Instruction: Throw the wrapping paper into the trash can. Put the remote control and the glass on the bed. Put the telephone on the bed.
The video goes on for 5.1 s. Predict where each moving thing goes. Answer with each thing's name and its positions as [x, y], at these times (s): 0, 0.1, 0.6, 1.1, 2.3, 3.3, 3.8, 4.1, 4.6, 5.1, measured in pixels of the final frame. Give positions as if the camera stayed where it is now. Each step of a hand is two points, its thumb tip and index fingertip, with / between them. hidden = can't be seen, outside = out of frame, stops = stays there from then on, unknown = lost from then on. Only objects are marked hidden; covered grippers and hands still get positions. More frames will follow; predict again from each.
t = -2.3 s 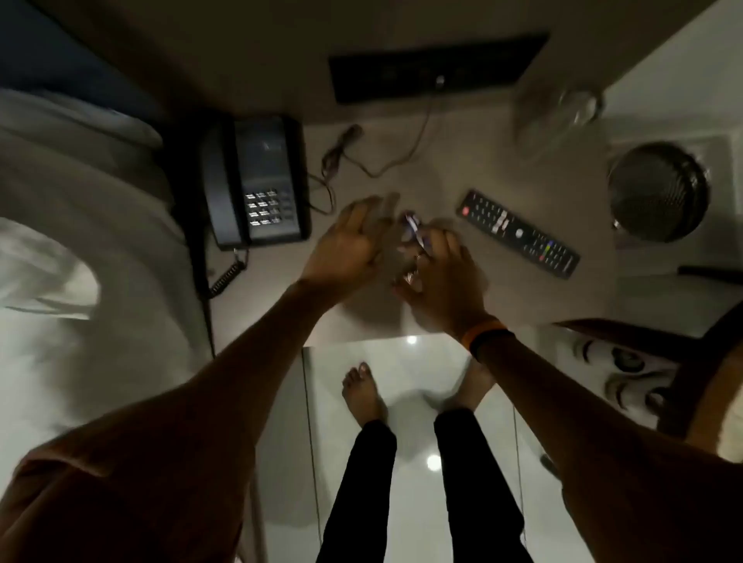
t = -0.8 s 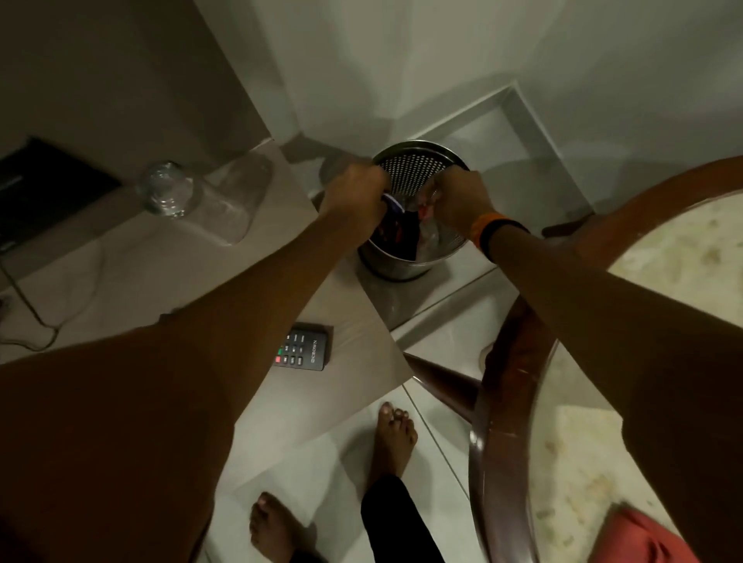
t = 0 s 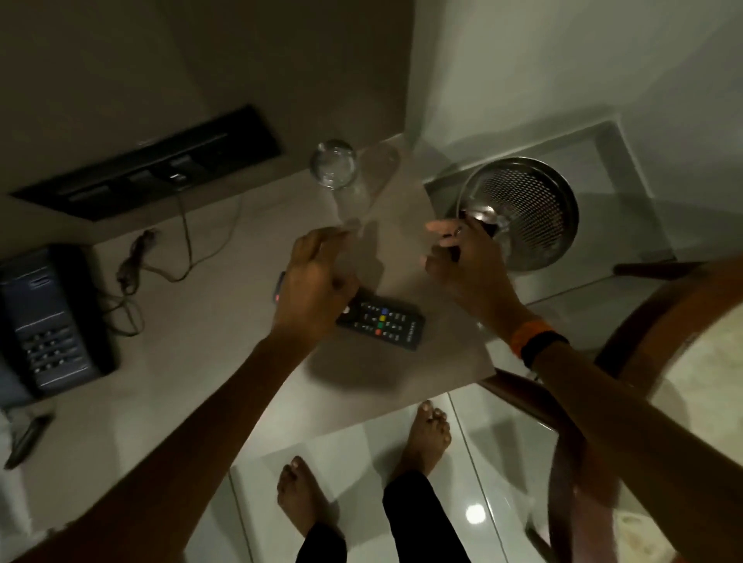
black remote control: [358, 312] [358, 312] [297, 320] outside outside hidden hidden hidden outside outside
clear drinking glass: [340, 180] [340, 180] [327, 206] outside outside hidden hidden hidden outside outside
black corded telephone: [49, 325] [49, 325] [49, 325] [49, 325] [49, 325] [49, 325] [43, 322] [34, 343] outside outside
left hand: [359, 286]/[350, 239] [357, 320]/[346, 255] [292, 345]/[281, 301] outside outside outside outside outside outside outside
right hand: [423, 257]/[427, 223] [394, 254]/[407, 208] [301, 242]/[323, 195] outside outside outside [41, 347]/[50, 291] [28, 361]/[12, 309] outside outside

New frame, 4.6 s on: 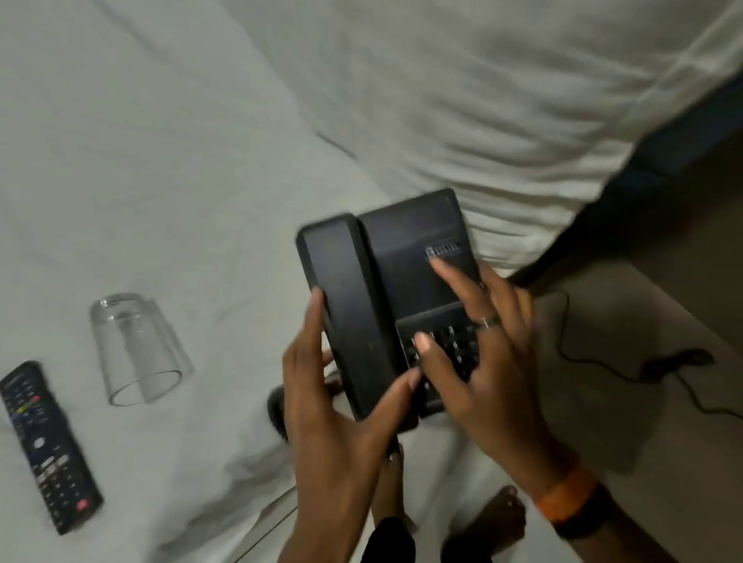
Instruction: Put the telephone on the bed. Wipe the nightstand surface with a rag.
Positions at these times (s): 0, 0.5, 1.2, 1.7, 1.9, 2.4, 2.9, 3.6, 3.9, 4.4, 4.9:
black corded telephone: [392, 304] [238, 221] hidden hidden hidden hidden hidden hidden hidden hidden hidden
red rag: hidden hidden hidden outside outside outside [608, 560] [560, 337] [653, 314] [566, 468] outside
left hand: [411, 367]/[304, 286] [264, 244]/[181, 207] outside/[709, 503] outside outside outside [556, 501]/[573, 480] [530, 337]/[547, 306] [618, 314]/[636, 286] [481, 500]/[534, 460] [692, 424]/[704, 372]
right hand: [409, 327]/[424, 250] [274, 230]/[264, 185] outside outside outside outside [563, 502]/[568, 463] [546, 359]/[550, 323] [634, 339]/[639, 303] [553, 511]/[553, 469] [726, 423]/[715, 382]

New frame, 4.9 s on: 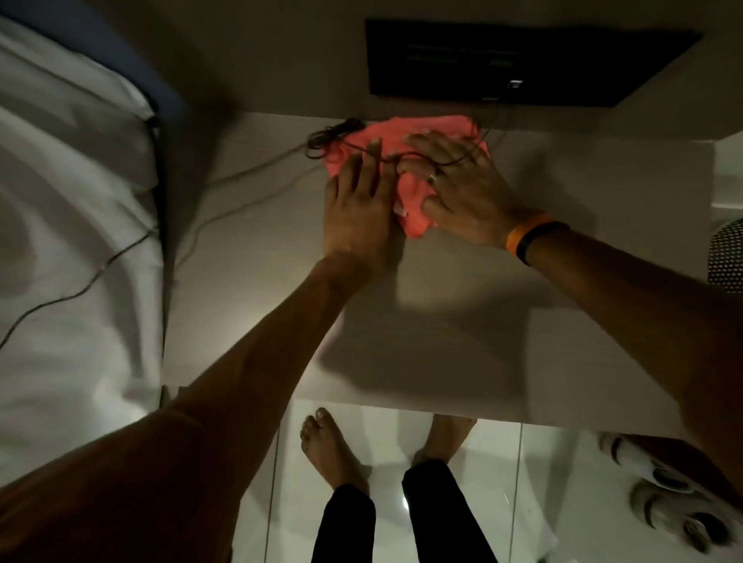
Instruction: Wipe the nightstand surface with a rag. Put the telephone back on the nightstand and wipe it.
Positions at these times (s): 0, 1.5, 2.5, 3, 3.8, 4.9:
black corded telephone: hidden hidden hidden outside outside [254, 199]
red rag: [406, 166] [643, 336] [402, 385] [388, 384] stops
left hand: [405, 223]/[384, 167] [610, 383]/[624, 350] [338, 374]/[321, 335] outside outside [215, 206]/[197, 167]
right hand: [425, 199]/[406, 166] [656, 399]/[643, 351] [460, 377]/[471, 369] outside outside [259, 252]/[288, 170]

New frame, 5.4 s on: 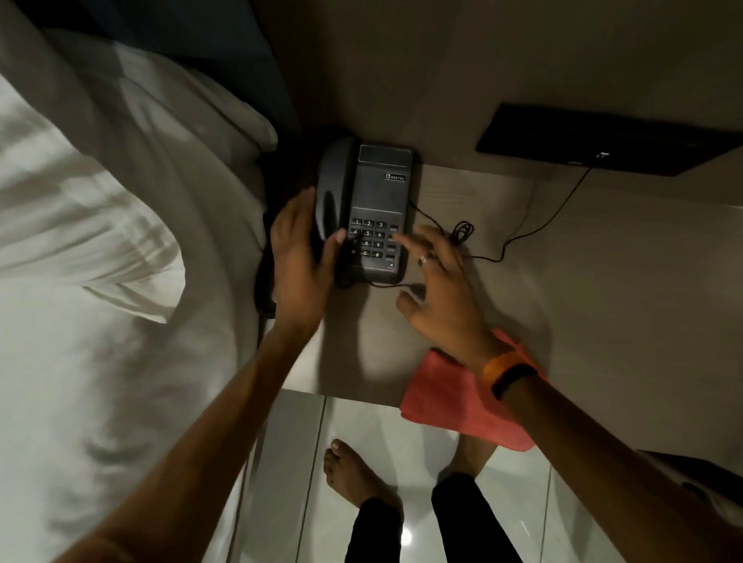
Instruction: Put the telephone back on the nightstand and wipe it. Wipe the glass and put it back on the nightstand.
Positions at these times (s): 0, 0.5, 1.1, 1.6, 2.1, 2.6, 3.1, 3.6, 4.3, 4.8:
red rag: [467, 397] [467, 392] [354, 161] [342, 254] [369, 170] [393, 284] [496, 357] [538, 383] hidden hidden
left hand: [336, 233]/[312, 197] [419, 393]/[424, 362] [347, 277]/[304, 175] [319, 298]/[300, 268] [352, 270]/[341, 177] [349, 298]/[349, 266] [456, 356]/[444, 332] [468, 372]/[451, 325] outside outside
right hand: [398, 293]/[397, 235] [450, 414]/[430, 376] [322, 256]/[317, 146] [330, 284]/[305, 252] [379, 217]/[367, 164] [393, 302]/[358, 274] [528, 345]/[500, 317] [466, 375]/[469, 330] outside outside

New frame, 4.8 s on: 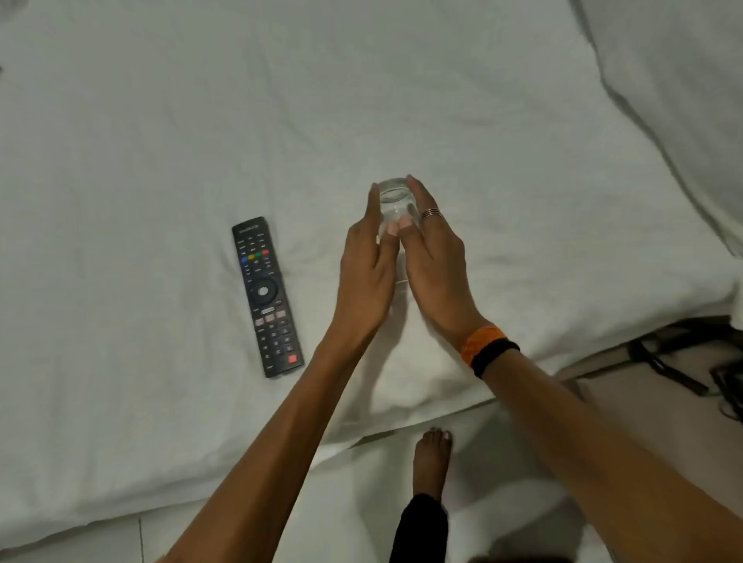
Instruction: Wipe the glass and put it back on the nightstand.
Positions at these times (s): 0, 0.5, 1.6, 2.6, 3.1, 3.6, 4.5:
clear drinking glass: [398, 226] [706, 440] hidden outside outside outside outside
left hand: [388, 216]/[397, 177] outside/[734, 402] unknown
right hand: [409, 216]/[411, 177] outside unknown

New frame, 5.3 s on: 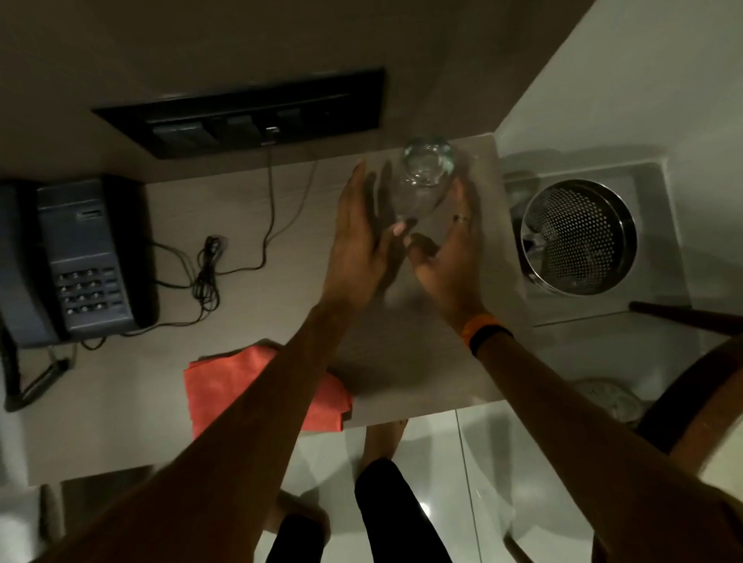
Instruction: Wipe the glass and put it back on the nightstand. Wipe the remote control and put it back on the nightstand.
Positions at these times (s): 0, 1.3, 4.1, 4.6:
black remote control: hidden outside [226, 439] [154, 470]
clear drinking glass: [420, 186] hidden [361, 202] [361, 202]
red rag: [261, 391] hidden [204, 362] [248, 382]
left hand: [397, 231]/[355, 177] outside [190, 416]/[243, 412] [128, 459]/[181, 437]
right hand: [410, 239]/[448, 191] outside [170, 332]/[170, 301] [215, 353]/[212, 341]

